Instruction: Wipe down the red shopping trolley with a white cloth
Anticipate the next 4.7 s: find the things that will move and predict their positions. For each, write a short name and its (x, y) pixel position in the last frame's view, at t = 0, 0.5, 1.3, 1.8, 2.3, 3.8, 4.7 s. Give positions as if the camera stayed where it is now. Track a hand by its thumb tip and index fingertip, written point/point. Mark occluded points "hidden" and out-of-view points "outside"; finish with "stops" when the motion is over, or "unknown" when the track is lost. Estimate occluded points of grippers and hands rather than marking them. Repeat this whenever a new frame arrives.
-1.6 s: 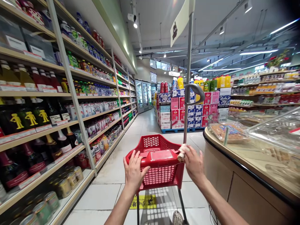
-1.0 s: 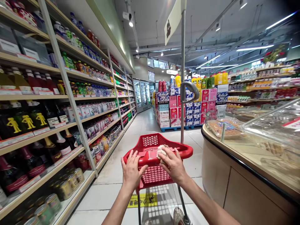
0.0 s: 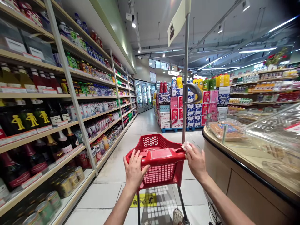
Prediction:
red shopping trolley: (157, 162) (157, 162) (158, 170) (145, 175) (142, 179) (146, 177) (147, 176)
white cloth: (186, 146) (170, 150) (181, 149) (169, 154) (181, 156) (189, 154) (170, 164)
left hand: (147, 164)/(143, 156) (147, 164)/(144, 155) (152, 177)/(150, 166) (168, 190)/(165, 172) (162, 183)/(157, 170) (150, 193)/(146, 172) (151, 194)/(148, 172)
right hand: (180, 153)/(176, 148) (176, 155)/(171, 150) (185, 154)/(180, 150) (171, 160)/(166, 159) (184, 163)/(178, 162) (186, 166)/(180, 160) (175, 168)/(170, 164)

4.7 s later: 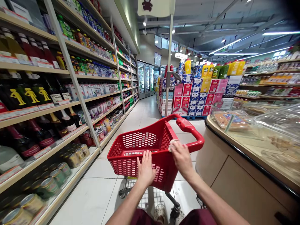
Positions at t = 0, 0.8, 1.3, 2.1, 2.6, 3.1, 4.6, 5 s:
white cloth: (172, 146) (171, 149) (191, 144) (186, 155) (180, 160) (179, 169) (182, 156) (189, 148)
right hand: (178, 150)/(172, 146) (183, 154)/(175, 149) (189, 155)/(182, 148) (188, 171)/(181, 163) (185, 174)/(177, 168) (186, 176)/(178, 169) (188, 166)/(181, 159) (191, 164)/(184, 156)

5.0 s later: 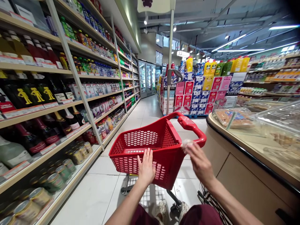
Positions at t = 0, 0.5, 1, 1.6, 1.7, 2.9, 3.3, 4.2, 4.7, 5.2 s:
red shopping trolley: (150, 152) (151, 154) (152, 151) (156, 150) (157, 150) (159, 152) (158, 153) (156, 151) stops
white cloth: (187, 145) (186, 140) (176, 145) (161, 150) (154, 152) (121, 156) (124, 157) (155, 152) (175, 148) (176, 147)
left hand: (151, 168)/(151, 151) (151, 166)/(151, 152) (178, 151)/(176, 139) (158, 152)/(160, 145) (150, 153)/(152, 146) (125, 160)/(127, 152) (131, 158)/(133, 150) (150, 155)/(155, 147) (167, 150)/(171, 144) (172, 149)/(175, 143)
right hand: (189, 161)/(182, 153) (184, 148)/(177, 142) (177, 151)/(176, 137) (173, 150)/(170, 144) (174, 150)/(171, 145) (172, 153)/(168, 148) (178, 149)/(175, 144) (186, 146)/(182, 140) (194, 142)/(191, 135) (196, 143)/(192, 136)

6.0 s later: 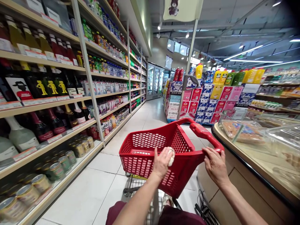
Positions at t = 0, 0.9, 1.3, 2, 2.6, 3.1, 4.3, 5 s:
red shopping trolley: (162, 155) (169, 157) (169, 157) (169, 157) (169, 157) (169, 157) (164, 160) (161, 158)
white cloth: (171, 157) (146, 158) (131, 159) (142, 173) (141, 185) (132, 156) (155, 170) (185, 163)
left hand: (165, 158)/(169, 152) (143, 163)/(143, 150) (124, 166)/(129, 154) (143, 180)/(143, 176) (142, 186)/(140, 183) (130, 184)/(130, 180) (138, 187)/(143, 170) (160, 183)/(165, 168)
right hand: (207, 157)/(203, 149) (148, 164)/(145, 154) (135, 160)/(132, 159) (144, 177)/(145, 170) (145, 186)/(141, 179) (136, 170)/(130, 162) (157, 186)/(151, 179) (186, 183)/(180, 174)

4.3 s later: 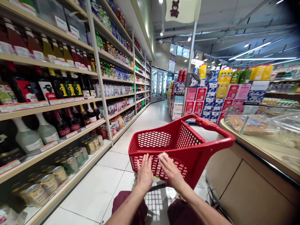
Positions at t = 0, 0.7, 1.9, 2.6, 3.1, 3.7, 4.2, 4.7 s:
white cloth: (163, 157) (191, 151) (194, 156) (169, 156) (148, 160) (136, 167) (148, 150) (163, 163)
left hand: (148, 172)/(152, 158) (168, 168)/(172, 155) (167, 168)/(172, 156) (152, 169)/(155, 157) (135, 171)/(139, 158) (123, 172)/(124, 158) (131, 168)/(134, 155) (149, 167)/(153, 154)
right hand: (165, 171)/(159, 164) (192, 168)/(186, 160) (194, 167)/(189, 159) (168, 168)/(162, 161) (150, 170)/(144, 164) (134, 172)/(129, 169) (148, 168)/(143, 162) (165, 170)/(159, 164)

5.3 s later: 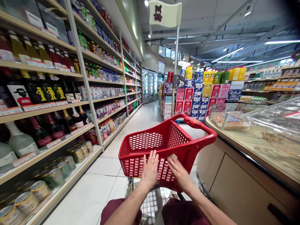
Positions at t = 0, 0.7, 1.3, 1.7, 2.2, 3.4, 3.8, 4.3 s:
white cloth: (172, 158) (189, 159) (210, 131) (199, 135) (181, 140) (182, 140) (168, 146) (143, 153)
left hand: (153, 168)/(158, 154) (162, 165)/(168, 152) (155, 164)/(158, 150) (153, 167)/(156, 152) (154, 169)/(157, 153) (148, 171)/(151, 155) (143, 172)/(145, 156) (129, 174)/(130, 158)
right hand: (172, 168)/(166, 161) (192, 163)/(185, 156) (202, 141)/(195, 134) (197, 142)/(189, 137) (188, 147)/(181, 140) (181, 149)/(174, 141) (169, 154)/(162, 145) (149, 161)/(142, 154)

